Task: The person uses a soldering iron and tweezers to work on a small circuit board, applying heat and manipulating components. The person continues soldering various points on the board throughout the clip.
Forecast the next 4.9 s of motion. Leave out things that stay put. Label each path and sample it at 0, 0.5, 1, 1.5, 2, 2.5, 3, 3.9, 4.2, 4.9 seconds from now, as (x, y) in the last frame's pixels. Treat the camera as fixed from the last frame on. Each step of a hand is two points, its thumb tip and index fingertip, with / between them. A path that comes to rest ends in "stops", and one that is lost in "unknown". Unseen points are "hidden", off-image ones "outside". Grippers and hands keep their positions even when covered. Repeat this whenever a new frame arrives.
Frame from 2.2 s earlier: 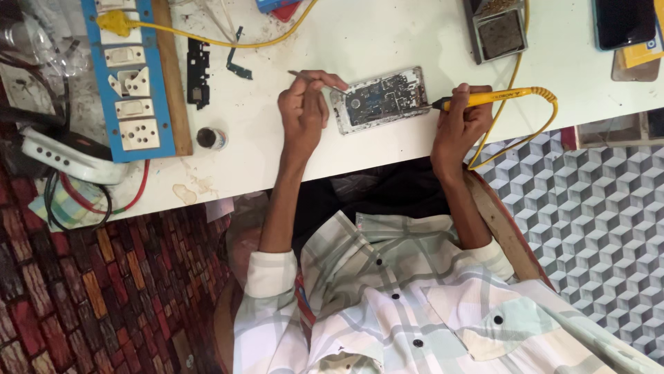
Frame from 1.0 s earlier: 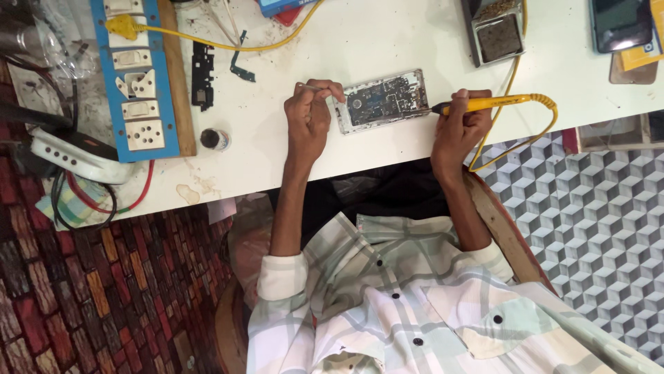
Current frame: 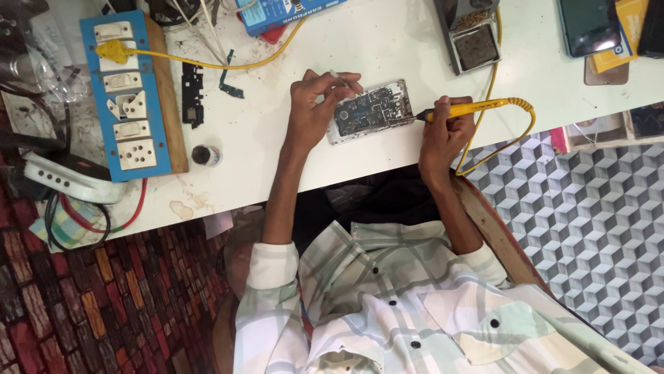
metal tweezers: (340, 81) (343, 90) (343, 86) (341, 93) (323, 68) (340, 67) (351, 74) (340, 67) (345, 73) (346, 77)
left hand: (352, 86)/(358, 79) (361, 93)/(366, 82) (361, 90)/(363, 89) (361, 91)/(358, 81) (324, 65)/(343, 63) (342, 66)/(314, 21) (358, 67)/(352, 32) (346, 68)/(340, 31) (354, 74)/(348, 39) (355, 74)/(347, 44)

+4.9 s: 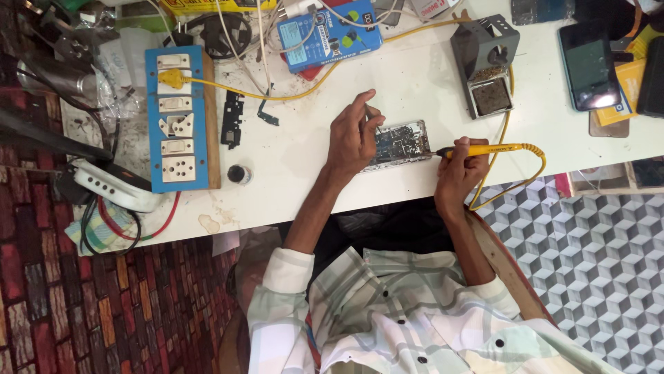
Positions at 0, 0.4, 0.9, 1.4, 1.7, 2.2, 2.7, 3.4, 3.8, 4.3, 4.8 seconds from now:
yellow soldering iron: (474, 151) (475, 151) (475, 150) (476, 150) (475, 149) (475, 148) (475, 149) (476, 149) (476, 149) (487, 149) (487, 161)
right hand: (466, 138)/(458, 146) (466, 140)/(457, 147) (467, 138)/(458, 147) (466, 137)/(459, 147) (466, 137)/(456, 146) (464, 137)/(457, 146) (466, 136)/(458, 149) (464, 137)/(457, 148) (467, 138)/(458, 147) (481, 138)/(471, 148) (476, 143)/(479, 158)

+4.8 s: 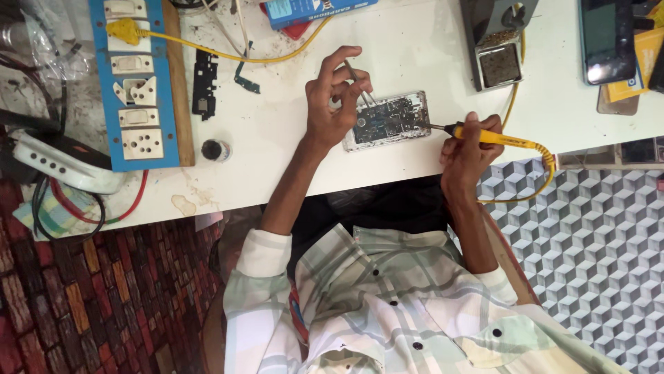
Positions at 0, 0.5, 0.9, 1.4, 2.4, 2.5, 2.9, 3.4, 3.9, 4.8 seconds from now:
yellow soldering iron: (486, 136) (479, 134) (475, 131) (474, 130) (473, 127) (472, 127) (472, 126) (473, 125) (471, 127) (469, 133)
right hand: (475, 116)/(477, 133) (468, 116)/(461, 133) (460, 113)/(454, 129) (461, 111)/(452, 125) (459, 111)/(450, 124) (457, 110)/(450, 125) (456, 109)/(447, 123) (458, 109)/(452, 125) (454, 111)/(450, 125) (453, 116)/(452, 130)

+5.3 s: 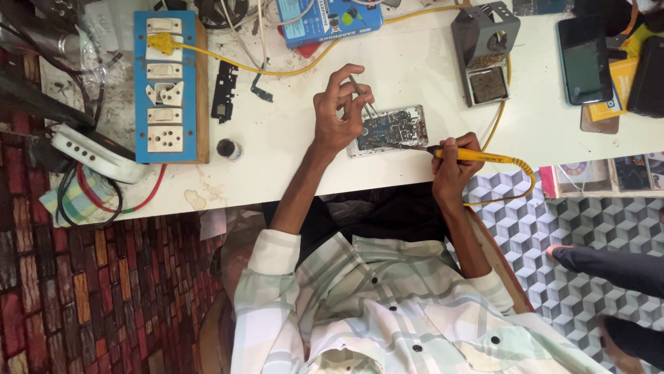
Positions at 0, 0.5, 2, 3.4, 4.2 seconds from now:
right hand: (451, 138)/(450, 150) (453, 138)/(453, 150) (443, 145)/(445, 150) (458, 134)/(460, 145) (461, 130)/(460, 142)

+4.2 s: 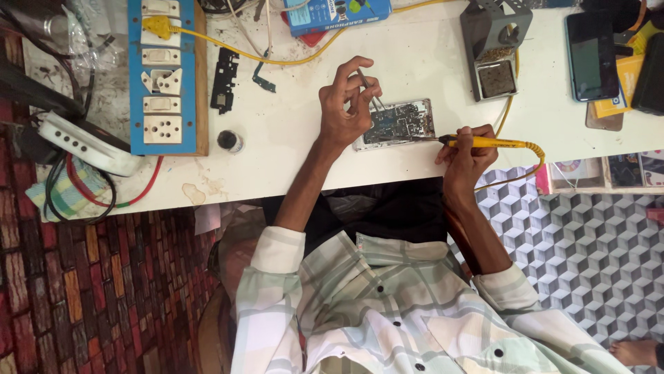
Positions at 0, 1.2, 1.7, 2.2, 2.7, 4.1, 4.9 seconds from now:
yellow soldering iron: (478, 141) (471, 145) (469, 147) (465, 148) (472, 144) stops
left hand: (374, 86)/(368, 62) (370, 89)/(368, 65) (372, 87)/(371, 50) (370, 87)/(367, 48) (372, 90)/(366, 51) (379, 94)/(374, 62) (374, 94)/(371, 64)
right hand: (467, 126)/(465, 138) (458, 131)/(455, 142) (451, 132)/(452, 145) (449, 132)/(449, 146) (462, 129)/(454, 141) stops

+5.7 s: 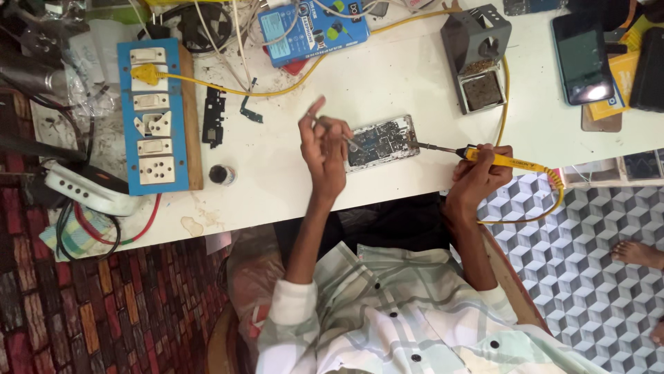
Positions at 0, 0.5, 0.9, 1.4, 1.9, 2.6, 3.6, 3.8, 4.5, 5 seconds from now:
yellow soldering iron: (492, 158) (483, 155) (490, 159) (485, 159) (482, 159) (478, 163) (480, 164) (481, 162) (489, 143) (482, 148)
metal tweezers: (336, 134) (322, 138) (323, 144) (343, 140) (348, 142) (345, 141) (348, 144) (344, 148) (343, 153) (342, 154)
left hand: (335, 122)/(322, 94) (315, 133)/(327, 125) (310, 137)/(322, 130) (341, 134)/(351, 131) (352, 137)/(359, 134) (351, 138)/(357, 135) (355, 145)/(358, 147) (352, 145)/(357, 145) (346, 151)/(354, 153) (347, 151)/(355, 152)
right hand: (488, 145)/(484, 158) (474, 142)/(470, 153) (481, 145)/(477, 157) (476, 144)/(473, 156) (473, 143)/(470, 156) (469, 148)/(468, 158) (471, 149)/(470, 160) (471, 146)/(470, 159) (482, 130)/(474, 137) (475, 129)/(467, 145)

